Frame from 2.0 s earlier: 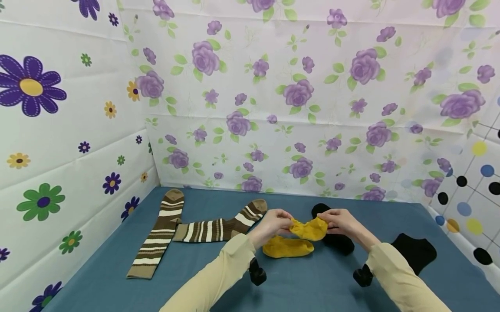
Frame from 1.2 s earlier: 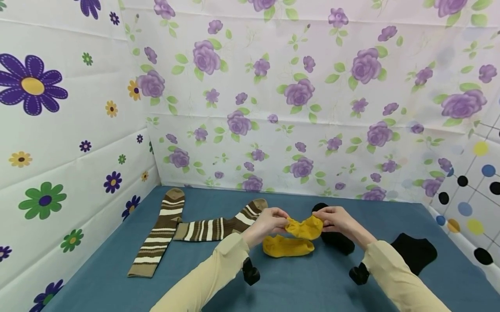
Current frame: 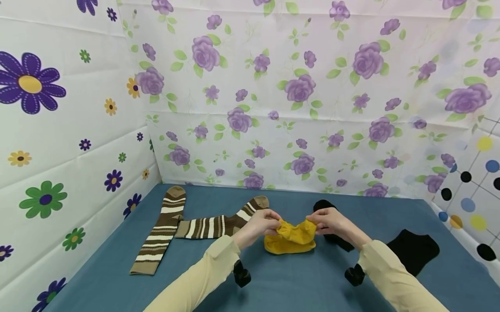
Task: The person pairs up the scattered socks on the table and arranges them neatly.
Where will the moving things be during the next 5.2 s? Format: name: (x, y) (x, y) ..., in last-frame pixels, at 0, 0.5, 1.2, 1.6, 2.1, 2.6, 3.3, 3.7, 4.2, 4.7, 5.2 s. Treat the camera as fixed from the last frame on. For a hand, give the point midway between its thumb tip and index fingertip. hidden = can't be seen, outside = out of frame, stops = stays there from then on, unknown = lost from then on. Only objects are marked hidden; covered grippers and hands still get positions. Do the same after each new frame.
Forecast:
yellow ankle sock: (298, 232) (294, 236) (291, 239) (291, 240) (290, 240) (290, 241) (294, 242) (294, 242) (293, 243) (292, 241) (291, 233)
left hand: (277, 220) (275, 223) (270, 226) (267, 231) (268, 230) (279, 225) (285, 240) (283, 244) (282, 249) (281, 248) (281, 241)
right hand: (303, 217) (301, 221) (301, 226) (303, 229) (305, 225) (300, 221) (297, 233) (296, 236) (294, 243) (294, 242) (293, 235)

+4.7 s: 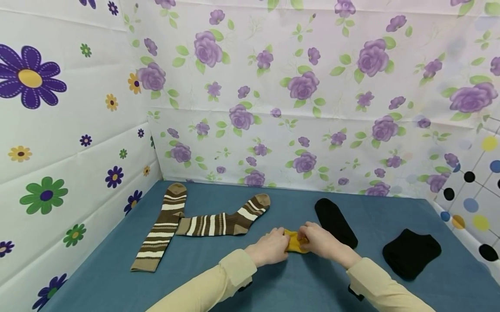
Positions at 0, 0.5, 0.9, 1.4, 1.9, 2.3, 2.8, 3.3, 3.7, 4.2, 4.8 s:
yellow ankle sock: (294, 240) (292, 232) (291, 226) (290, 219) (289, 216) (289, 216) (289, 213) (289, 210) (290, 207) stops
yellow ankle sock: (294, 249) (292, 241) (292, 234) (290, 226) (289, 223) (289, 223) (289, 220) (289, 216) (290, 213) stops
left hand: (283, 247) (282, 239) (283, 232) (280, 227) (278, 222) (277, 220) (276, 215) (277, 212) stops
right hand: (295, 241) (294, 234) (293, 227) (293, 220) (293, 217) (292, 216) (293, 213) (294, 210) (294, 207) (295, 205) (296, 203)

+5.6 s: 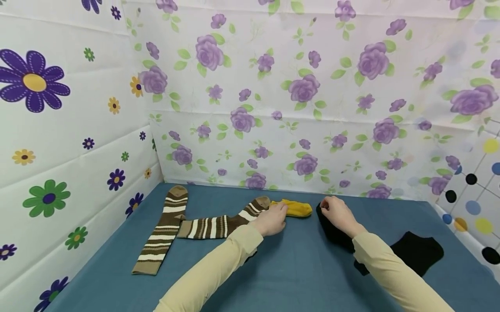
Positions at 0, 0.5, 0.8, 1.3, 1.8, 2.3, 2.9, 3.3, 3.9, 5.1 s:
left hand: (283, 214) (294, 222) (303, 226) (314, 232) (318, 235) (313, 233) (317, 237) (315, 235) (307, 232) (310, 234)
right hand: (316, 207) (328, 213) (335, 218) (344, 226) (345, 229) (334, 231) (328, 216) (330, 217) (338, 212) (337, 212)

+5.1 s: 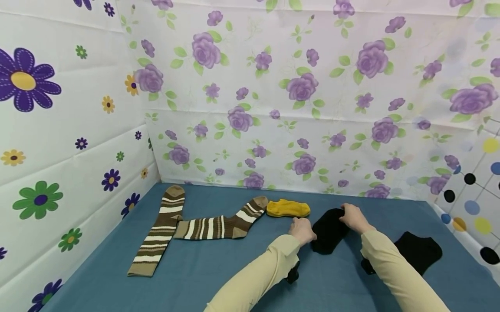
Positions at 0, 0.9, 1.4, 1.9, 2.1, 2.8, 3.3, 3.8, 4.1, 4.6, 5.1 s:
black ankle sock: (330, 231) (329, 231) (330, 230) (330, 228) (329, 228) (323, 228) (314, 228) (304, 228) (299, 229) (293, 229) (290, 232)
left hand: (308, 234) (310, 229) (307, 225) (310, 224) (308, 224) (301, 222) (291, 220) (282, 217) (276, 216) (269, 215) (265, 217)
right hand: (335, 212) (335, 213) (336, 214) (334, 215) (334, 216) (331, 217) (325, 219) (315, 222) (312, 224) (311, 225) (314, 228)

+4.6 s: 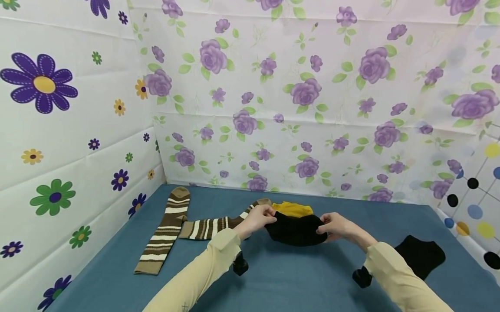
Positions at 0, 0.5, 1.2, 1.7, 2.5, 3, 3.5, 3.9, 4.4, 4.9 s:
black ankle sock: (296, 230) (294, 232) (291, 239) (290, 242) (290, 249) stops
left hand: (272, 216) (269, 218) (264, 229) (264, 232) (264, 236) (262, 237) (263, 232) (265, 230) (269, 228) (273, 227)
right hand: (314, 226) (317, 229) (312, 241) (314, 242) (312, 246) (313, 243) (312, 241) (316, 238) (325, 236) (338, 238)

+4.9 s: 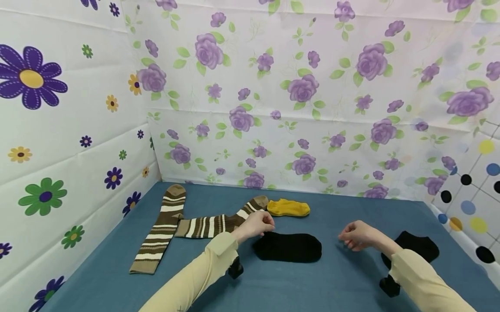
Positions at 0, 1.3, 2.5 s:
left hand: (270, 225) (316, 238) (358, 260)
right hand: (335, 235) (365, 233) (383, 239)

